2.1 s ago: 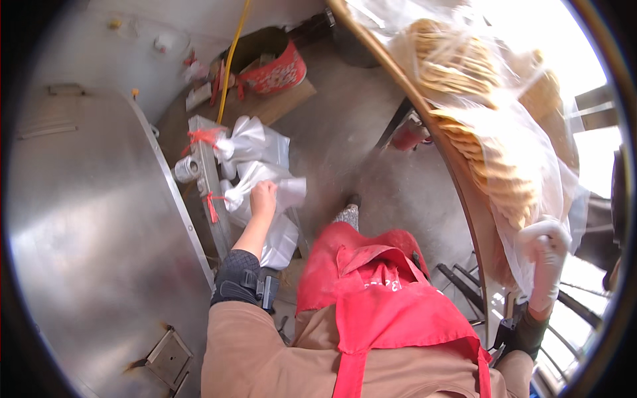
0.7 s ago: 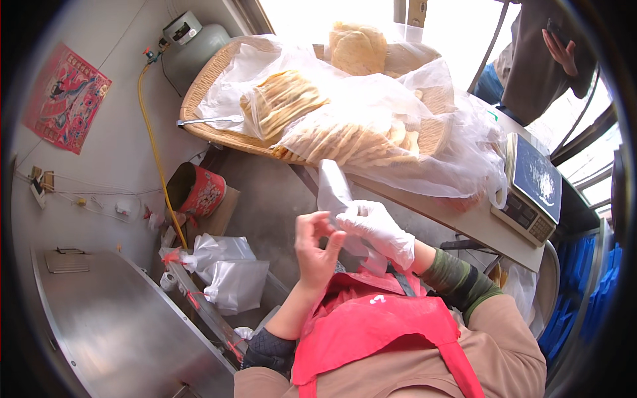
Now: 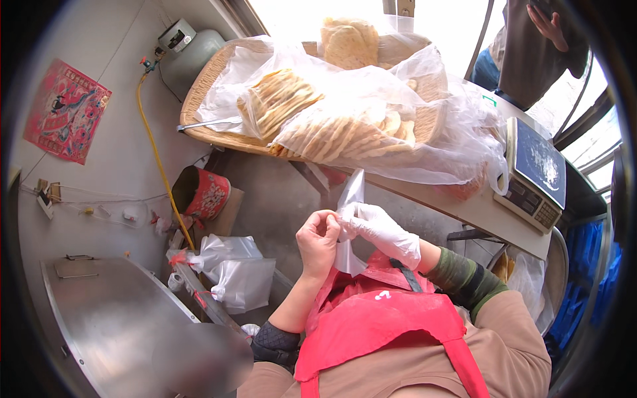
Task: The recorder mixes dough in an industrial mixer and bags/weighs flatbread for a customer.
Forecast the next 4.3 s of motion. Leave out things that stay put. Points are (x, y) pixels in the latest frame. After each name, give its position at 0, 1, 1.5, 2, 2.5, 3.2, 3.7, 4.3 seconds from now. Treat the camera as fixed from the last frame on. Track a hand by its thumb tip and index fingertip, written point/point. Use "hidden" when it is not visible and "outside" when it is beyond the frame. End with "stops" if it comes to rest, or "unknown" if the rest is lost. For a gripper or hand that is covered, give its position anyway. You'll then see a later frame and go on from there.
small clear plastic bag: (349, 221) (297, 204) (228, 149) (193, 106) (203, 108) (202, 103) (202, 102) (208, 105)
small stack of flatbreads: (276, 94) (276, 94) (276, 94) (276, 94) (276, 94) (270, 86) (270, 88) (267, 26)
large clear plastic bag: (277, 98) (277, 98) (287, 88) (300, 103) (281, 101) (272, 95) (268, 90) (297, 77)
left hand: (333, 217)/(338, 218) (270, 247)/(262, 228) (240, 145)/(244, 122) (221, 107)/(224, 100) (228, 130)/(228, 119) (227, 119)/(227, 108) (224, 118)/(224, 108) (206, 111)/(213, 96)
right hand: (346, 221)/(349, 228) (337, 160)/(336, 173) (258, 86)/(257, 86) (274, 81)/(271, 81) (308, 114)/(292, 103) (286, 96)/(271, 91) (283, 98)/(273, 95) (276, 28)/(276, 21)

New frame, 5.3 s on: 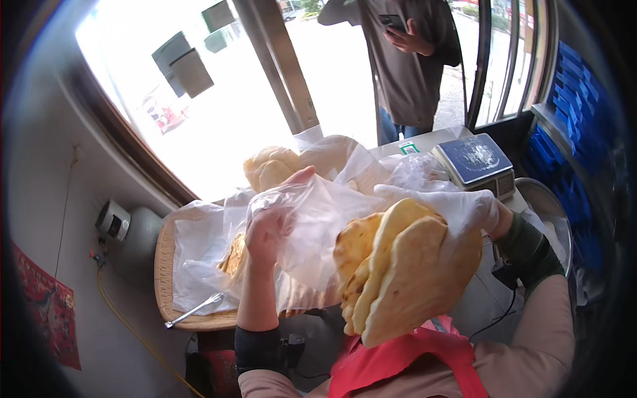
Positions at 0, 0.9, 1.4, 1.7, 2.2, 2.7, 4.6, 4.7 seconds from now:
small clear plastic bag: (314, 224) (481, 145) (492, 152) (484, 153) (476, 150) (481, 155) stops
small stack of flatbreads: (403, 269) (506, 183) (494, 163) (486, 157) (477, 152) stops
white mesh cloth: (298, 256) (298, 256) (298, 256) (298, 256) (298, 256) (298, 256) (228, 217) (227, 220)
left hand: (268, 207)/(280, 202) (458, 154)/(459, 152) (465, 162)/(466, 160) (475, 171)/(480, 167) (463, 170)/(462, 163) (465, 192)/(458, 189) (151, 202)/(148, 201) (151, 204)/(148, 203)
right hand: (427, 255)/(389, 201) (517, 173)/(511, 163) (512, 159)/(504, 159) (499, 159)/(493, 161) (496, 157)/(503, 159) (537, 192)/(536, 192) (314, 222)/(313, 222) (313, 222)/(312, 222)

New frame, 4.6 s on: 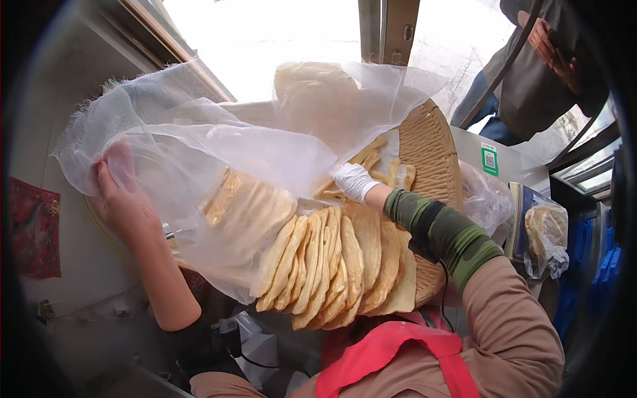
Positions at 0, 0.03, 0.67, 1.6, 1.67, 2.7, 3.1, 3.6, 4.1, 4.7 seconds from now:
small clear plastic bag: (545, 237) (545, 237) (545, 237) (550, 227) (546, 225) (536, 220) (568, 219) (569, 225) (576, 224) (559, 240)
small stack of flatbreads: (544, 232) (544, 232) (544, 232) (544, 232) (544, 232) (544, 225) (574, 225) (574, 228) (580, 227) (562, 247)
white mesh cloth: (224, 164) (222, 168) (320, 162) (381, 250) stops
small flatbread strip: (326, 186) (325, 187) (344, 197) (535, 278) (535, 275) hidden hidden hidden hidden hidden
left hand: (98, 164)/(101, 152) (97, 168)/(100, 156) (257, 151)/(268, 143) (540, 247)/(550, 232) (537, 239)/(543, 227) (528, 258)/(517, 254) (584, 175)/(584, 173) (555, 194)/(553, 184) (573, 177)/(563, 182) (573, 219)/(565, 231)
right hand: (341, 186)/(339, 184) (339, 184)/(338, 183) (367, 193)/(368, 192) (529, 290)/(530, 282) (531, 288)/(531, 280) (550, 253)/(556, 257) (602, 233)/(598, 227) unknown

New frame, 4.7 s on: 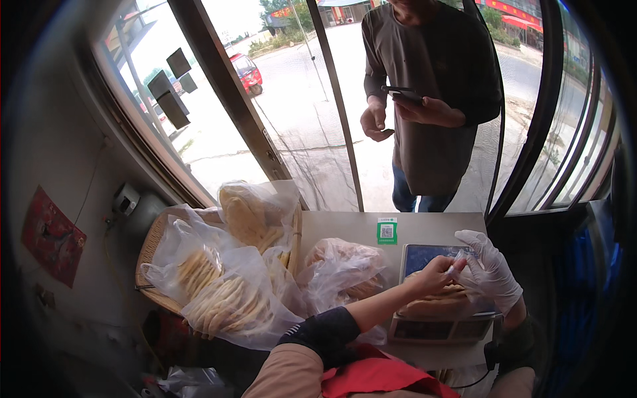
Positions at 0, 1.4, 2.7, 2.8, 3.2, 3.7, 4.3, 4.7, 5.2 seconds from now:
small clear plastic bag: (443, 294) (461, 291) (458, 270) (462, 257) (446, 206) (334, 101) stops
small stack of flatbreads: (438, 300) (457, 295) (455, 276) (458, 263) (443, 211) (335, 103) stops
large clear plastic bag: (187, 259) (187, 259) (187, 259) (187, 259) (187, 259) (187, 259) (187, 259) (198, 264) (171, 270)
left hand: (463, 263)/(463, 280) (438, 277)/(439, 275) (433, 286)/(447, 273) (430, 279)/(440, 258) (372, 315)/(380, 301) (278, 346)/(280, 337) (164, 255)/(160, 244) (178, 264)/(179, 263) (157, 259)/(160, 263)
right hand: (466, 260)/(466, 239) (481, 268)/(472, 270) (490, 219)/(475, 230) (485, 204)/(474, 215) (472, 158)/(456, 171) (437, 153)/(420, 149) (202, 276)/(209, 269) (186, 283)/(188, 283) (190, 277)/(188, 272)

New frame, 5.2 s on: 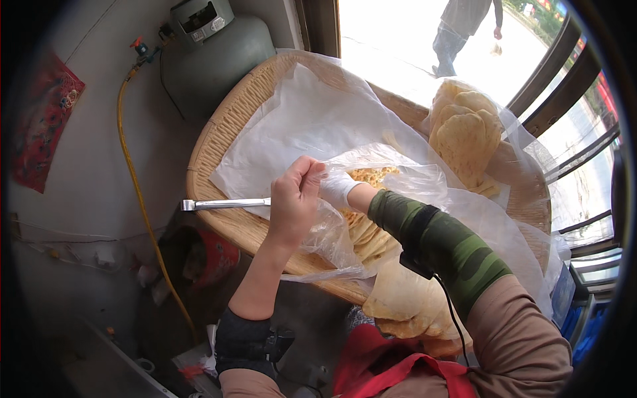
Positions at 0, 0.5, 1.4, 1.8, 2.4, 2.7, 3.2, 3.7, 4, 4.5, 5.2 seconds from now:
stack of browned flatbreads: (373, 214) (373, 214) (356, 214) (343, 199) (325, 161) (343, 148) (445, 155) (560, 207) (575, 298) outside outside
large clear plastic bag: (363, 204) (360, 216) (354, 230) (331, 219) (317, 174) (341, 150) (281, 159) (364, 171) (364, 171) (364, 171) hidden
small flatbread scraps: hidden (455, 235) (478, 185) (478, 185) hidden hidden hidden hidden hidden hidden hidden
left hand: (322, 167)/(321, 177) (265, 191)/(262, 191) (323, 273)/(328, 241) (276, 241)/(284, 211) (229, 215)/(238, 204) (261, 177)/(265, 169) (207, 184)/(210, 178) (267, 119)/(239, 99) (545, 352)/(550, 285) (516, 395)/(517, 374) (530, 397)/(522, 393)
right hand: (311, 194)/(304, 183) (461, 252)/(452, 240) (379, 253)/(353, 220) (343, 231)/(335, 202) (334, 169)/(320, 145) (359, 145)/(348, 116) (482, 150)/(454, 146) (588, 235)/(577, 210) (579, 339)/(583, 309) unknown

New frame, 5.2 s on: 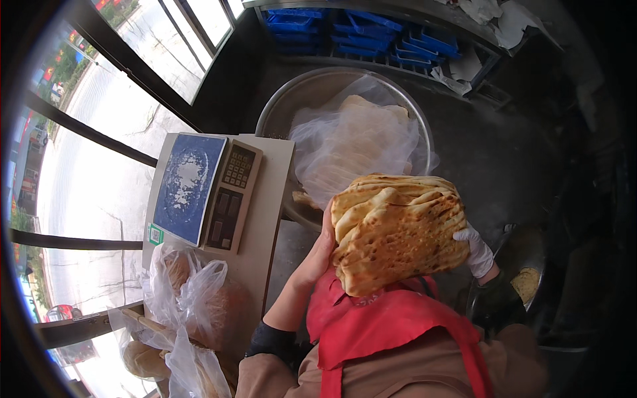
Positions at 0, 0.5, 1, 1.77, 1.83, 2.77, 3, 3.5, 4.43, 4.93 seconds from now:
stack of browned flatbreads: (398, 234) (440, 209) (399, 210) (358, 194) (356, 192) (331, 203) (329, 209) (331, 214) (326, 205) (326, 205)
white mesh cloth: (356, 144) (355, 169) (363, 144) (363, 144) (363, 144) (363, 144) (363, 144) (343, 158) (340, 134) (340, 143)
left hand: (325, 229)/(338, 200) (343, 186)/(339, 189) (317, 163)/(314, 180) (330, 214)/(331, 204) (330, 211)/(330, 203) (293, 201)/(305, 197) (295, 201)/(310, 197) (312, 206)/(323, 202) (320, 214)/(328, 219) (318, 218)/(303, 208)
right hand: (455, 241)/(437, 216) (480, 236)/(466, 222) (447, 224)/(427, 217) (399, 192)/(391, 192) (394, 190)/(388, 183) (373, 225)/(365, 218) (360, 228)/(354, 229) (375, 197)/(374, 195) (379, 214)/(361, 169) (357, 230)/(344, 227)

